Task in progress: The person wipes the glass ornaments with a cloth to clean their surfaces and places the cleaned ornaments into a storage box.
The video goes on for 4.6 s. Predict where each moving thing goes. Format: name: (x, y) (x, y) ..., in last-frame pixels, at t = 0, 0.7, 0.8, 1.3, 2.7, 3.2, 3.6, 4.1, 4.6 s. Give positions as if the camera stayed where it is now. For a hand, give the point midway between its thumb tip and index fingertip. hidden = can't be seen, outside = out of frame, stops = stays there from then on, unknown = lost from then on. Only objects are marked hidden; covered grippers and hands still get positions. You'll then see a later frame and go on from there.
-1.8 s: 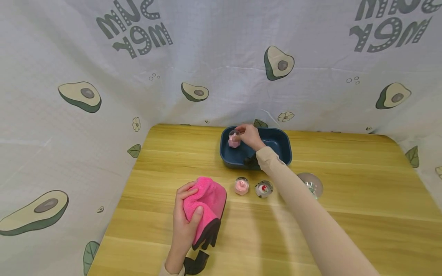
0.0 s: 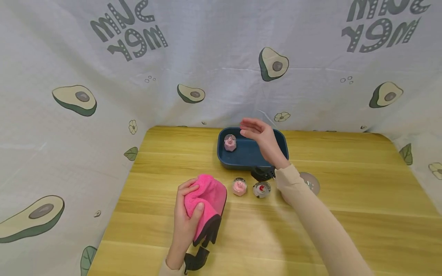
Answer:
pink and dark gray cleaning cloth: (207, 206) (208, 204) (208, 204) (209, 205) (210, 207) (210, 207) (209, 206) (211, 201) (219, 196)
small snow globe with pink base: (239, 187) (239, 187) (239, 187) (239, 187) (240, 186) (238, 187) (238, 188) (251, 182) (260, 183)
left hand: (209, 195) (211, 195) (212, 194) (212, 194) (213, 196) (213, 196) (211, 194) (215, 189) (225, 184)
right hand: (251, 126) (260, 156) (261, 162) (258, 178) (247, 187) (245, 189) (244, 190) (259, 184) (267, 186)

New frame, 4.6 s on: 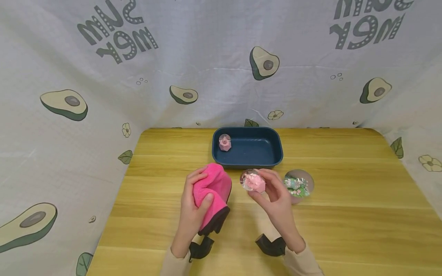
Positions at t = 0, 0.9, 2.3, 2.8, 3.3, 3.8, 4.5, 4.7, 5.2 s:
pink and dark gray cleaning cloth: (213, 196) (223, 195) (233, 201) (227, 198) stops
small snow globe with pink base: (253, 182) (245, 189) (242, 196) (235, 195) stops
left hand: (219, 184) (231, 182) (244, 197) (234, 190) (237, 194) (234, 188) (234, 187) (235, 188) (235, 190)
right hand: (261, 184) (260, 189) (257, 197) (252, 202) (255, 197) (250, 203) (251, 201) (251, 201) (254, 196)

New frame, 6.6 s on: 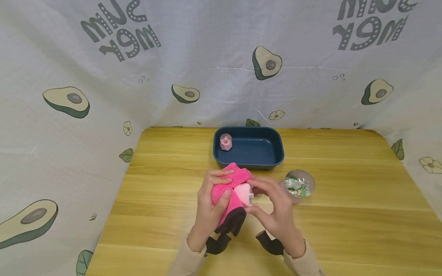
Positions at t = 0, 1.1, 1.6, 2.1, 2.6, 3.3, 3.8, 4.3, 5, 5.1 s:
left hand: (239, 186) (243, 189) (243, 188) (244, 189) (241, 186) (244, 194) (239, 185) (245, 193) (238, 190) (236, 188)
right hand: (256, 198) (260, 198) (260, 194) (261, 202) (259, 196) (261, 198) (256, 202) (261, 200) (262, 194) (264, 193)

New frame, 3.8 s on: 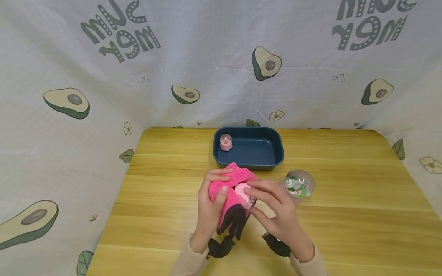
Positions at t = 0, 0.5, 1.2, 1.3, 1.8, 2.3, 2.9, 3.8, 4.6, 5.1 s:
small snow globe with pink base: (241, 194) (245, 197) (247, 195) (248, 193) (252, 190) (259, 190) (260, 191) (248, 195) stops
left hand: (238, 185) (244, 193) (237, 190) (236, 188) (235, 185) (234, 185) (237, 185) (244, 186) (242, 189) (244, 193)
right hand: (255, 203) (260, 200) (262, 195) (264, 194) (268, 192) (265, 190) (267, 193) (261, 203) (260, 200) (262, 196)

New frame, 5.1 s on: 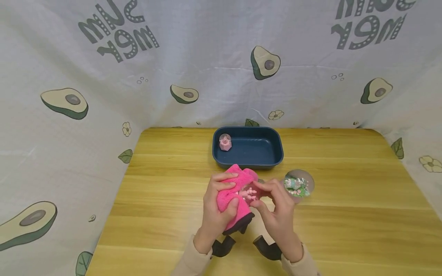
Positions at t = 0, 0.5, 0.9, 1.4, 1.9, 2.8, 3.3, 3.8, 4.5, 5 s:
left hand: (244, 193) (237, 186) (244, 193) (236, 187) (243, 194) (243, 191) (239, 189) (241, 189) (245, 195) (235, 184)

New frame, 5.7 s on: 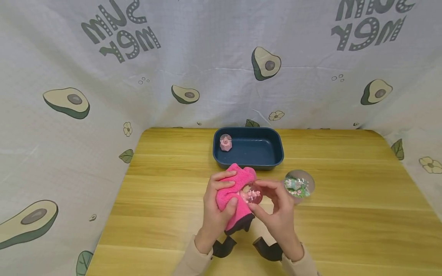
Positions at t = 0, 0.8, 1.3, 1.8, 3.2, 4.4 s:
pink and dark gray cleaning cloth: (235, 198) (226, 196) (215, 195) (214, 198) (215, 203) (214, 205)
small snow globe with pink base: (251, 195) (254, 192) (257, 182) (255, 160) (242, 134) (239, 139)
left hand: (243, 192) (233, 186) (221, 185) (218, 187) (218, 192) (219, 194)
right hand: (262, 194) (264, 189) (266, 178) (265, 155) (252, 128) (248, 135)

